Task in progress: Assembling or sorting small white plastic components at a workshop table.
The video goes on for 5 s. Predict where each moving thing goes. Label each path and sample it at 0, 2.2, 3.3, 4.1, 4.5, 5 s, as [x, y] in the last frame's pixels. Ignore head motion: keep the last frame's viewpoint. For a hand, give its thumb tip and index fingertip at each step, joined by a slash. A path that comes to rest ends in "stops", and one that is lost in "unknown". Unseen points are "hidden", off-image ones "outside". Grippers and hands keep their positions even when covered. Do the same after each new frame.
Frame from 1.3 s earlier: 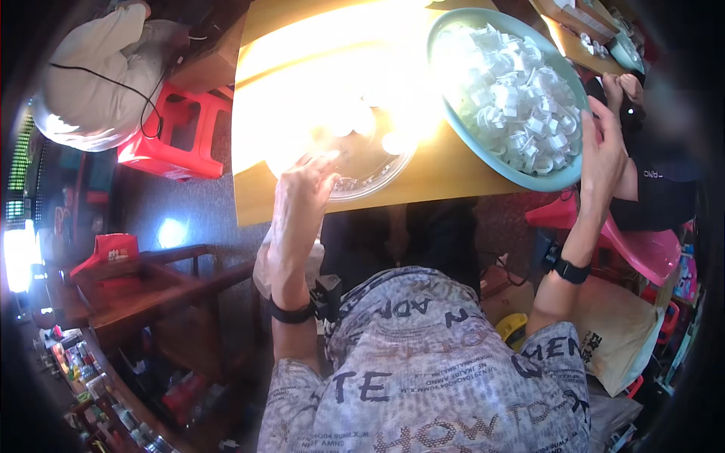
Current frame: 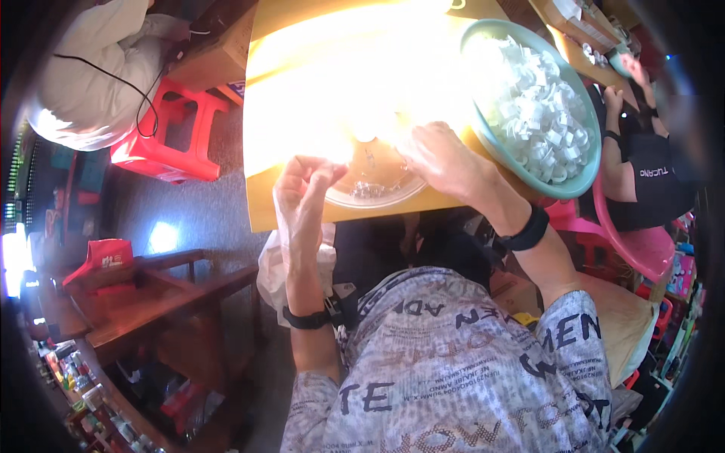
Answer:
small white plastic socket: [338, 153] [390, 214] [374, 169] [365, 171] stops
left hand: [325, 163]/[329, 162] [372, 225]/[377, 203] [372, 183]/[363, 159] [372, 182]/[359, 150] [372, 185]/[363, 155] [377, 188]/[365, 154]
right hand: [409, 162]/[394, 142] [397, 209]/[387, 195] [398, 176]/[400, 167] [389, 179]/[391, 171] [388, 180]/[388, 171] [393, 182]/[394, 177]

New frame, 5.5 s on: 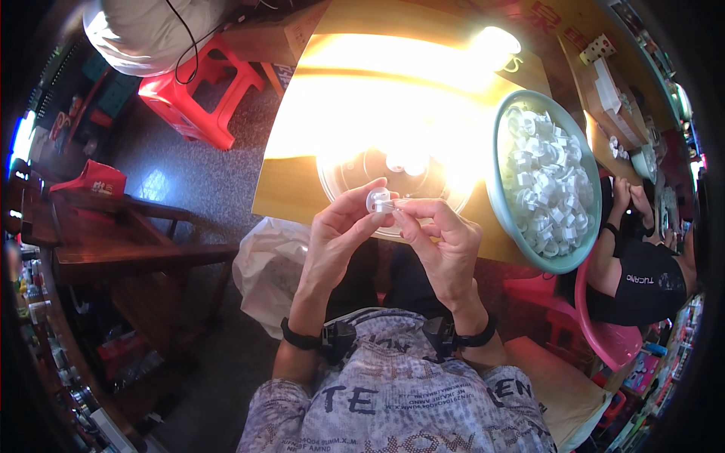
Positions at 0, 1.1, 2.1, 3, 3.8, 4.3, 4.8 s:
small white plastic socket: [381, 202] [396, 212] hidden hidden hidden hidden hidden
left hand: [382, 216]/[380, 180] [396, 230]/[392, 199] [362, 199]/[364, 175] [401, 169]/[393, 154] [389, 220]/[386, 195] [379, 215]/[381, 204] [386, 215]/[386, 197]
right hand: [402, 217]/[404, 209] [413, 222]/[413, 212] [554, 196]/[561, 188] [416, 191]/[413, 180] [415, 196]/[405, 190] [403, 202]/[397, 195] [406, 199]/[406, 195]

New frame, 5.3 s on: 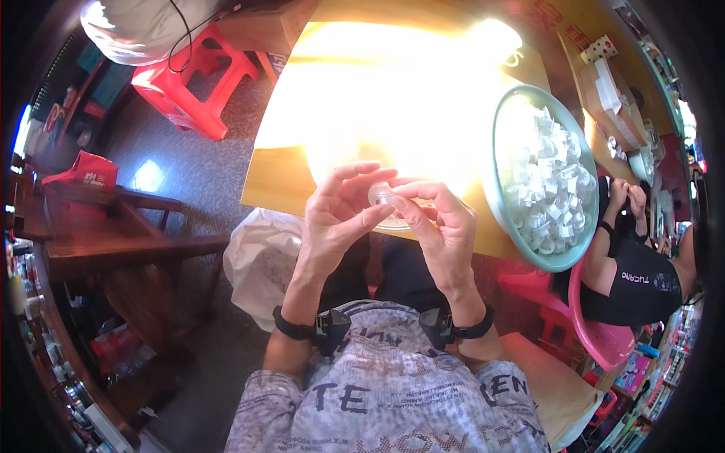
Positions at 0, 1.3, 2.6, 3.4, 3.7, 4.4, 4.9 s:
small white plastic socket: [381, 195] [374, 195] [393, 204] hidden hidden hidden hidden
left hand: [388, 209]/[376, 165] [379, 210]/[368, 168] [386, 216]/[387, 184] [364, 196]/[367, 181] [389, 214]/[389, 205] [362, 204]/[356, 188] [375, 190]/[366, 178]
right hand: [398, 202]/[400, 193] [395, 204]/[397, 195] [409, 205]/[410, 199] [580, 217]/[583, 213] [583, 206]/[588, 199] [408, 207]/[406, 196] [411, 196]/[416, 191]

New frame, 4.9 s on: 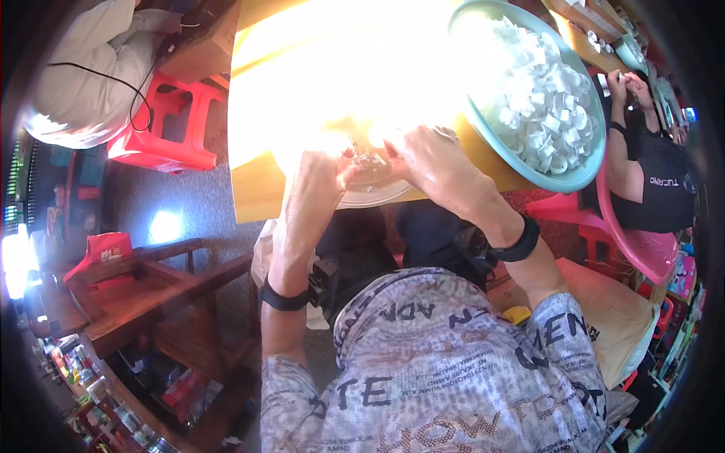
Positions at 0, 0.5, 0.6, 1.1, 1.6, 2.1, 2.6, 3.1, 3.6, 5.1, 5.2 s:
tiny metal contact clip: hidden [372, 145] [373, 146] [377, 158] [413, 166] [416, 158] [380, 162] [366, 167] [364, 166] hidden hidden
left hand: [357, 165]/[345, 156] [364, 160]/[379, 152] [361, 161]/[378, 154] [373, 171]/[380, 172] [372, 156]/[371, 152] [377, 147]/[359, 116] [362, 186]/[347, 145] [340, 188]/[335, 156] [357, 189]/[346, 159] [359, 193]/[333, 175] [359, 192]/[333, 177]
right hand: [394, 159]/[398, 152] [387, 139]/[379, 132] [388, 140]/[378, 136] [392, 155]/[383, 152] [424, 171]/[432, 166] [422, 164]/[428, 160] [393, 170]/[396, 164] [378, 172]/[380, 169] [377, 170]/[378, 164] [374, 174]/[376, 170] [374, 176]/[375, 169]

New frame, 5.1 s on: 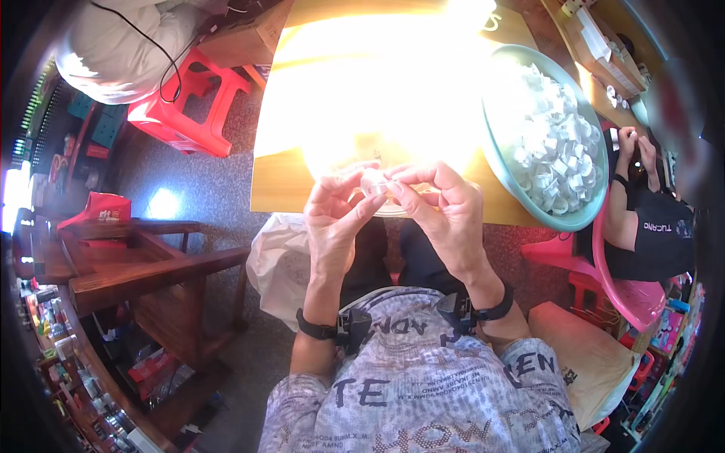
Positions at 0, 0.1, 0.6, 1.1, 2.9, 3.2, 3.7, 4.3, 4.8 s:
small white plastic socket: [373, 181] [373, 182] [388, 188] [495, 168] hidden hidden hidden hidden hidden
small white plastic socket: hidden hidden hidden hidden [364, 174] [382, 175] [401, 172] [370, 152] [387, 161]
left hand: [379, 202]/[357, 180] [379, 201]/[357, 182] [382, 210]/[377, 193] [395, 171]/[386, 141] [340, 179]/[351, 164] [359, 173]/[372, 154] [386, 172]/[393, 161] [358, 161]/[362, 146] [379, 174]/[370, 151]
right hand: [398, 185]/[400, 182] [397, 187]/[399, 181] [406, 194]/[403, 187] [510, 180]/[514, 176] [410, 171]/[414, 162] [428, 149]/[425, 144] [420, 160]/[412, 152] [409, 172]/[405, 166] [411, 166]/[411, 162]

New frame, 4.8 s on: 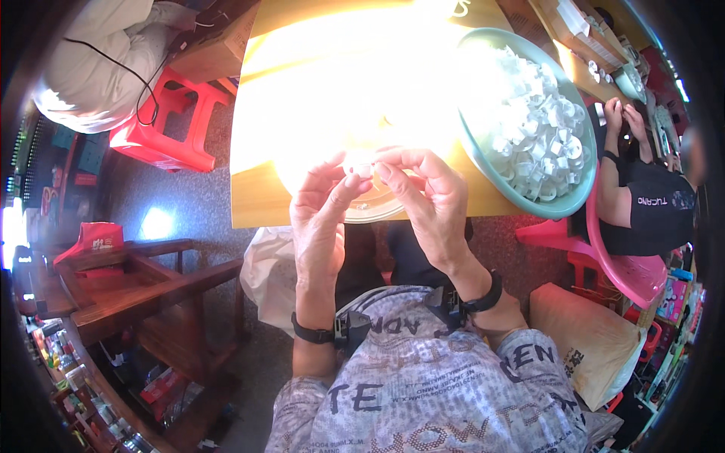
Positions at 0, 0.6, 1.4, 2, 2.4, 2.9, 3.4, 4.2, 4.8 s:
small white plastic socket: [359, 165] [361, 166] [362, 169] [363, 172] [366, 173] [368, 176] [377, 180] [524, 176] hidden
left hand: [353, 179]/[342, 157] [366, 184]/[346, 157] [367, 185]/[347, 159] [366, 188]/[351, 165] [370, 190]/[354, 167] [372, 191]/[357, 165] [378, 201]/[368, 172] [344, 181]/[332, 154] [350, 177]/[348, 162]
right hand: [383, 169]/[383, 165] [385, 175]/[387, 167] [383, 174]/[386, 169] [387, 176]/[392, 171] [391, 176]/[395, 172] [392, 175]/[396, 172] [400, 176]/[397, 172] [541, 187]/[542, 181] [559, 189]/[566, 185]

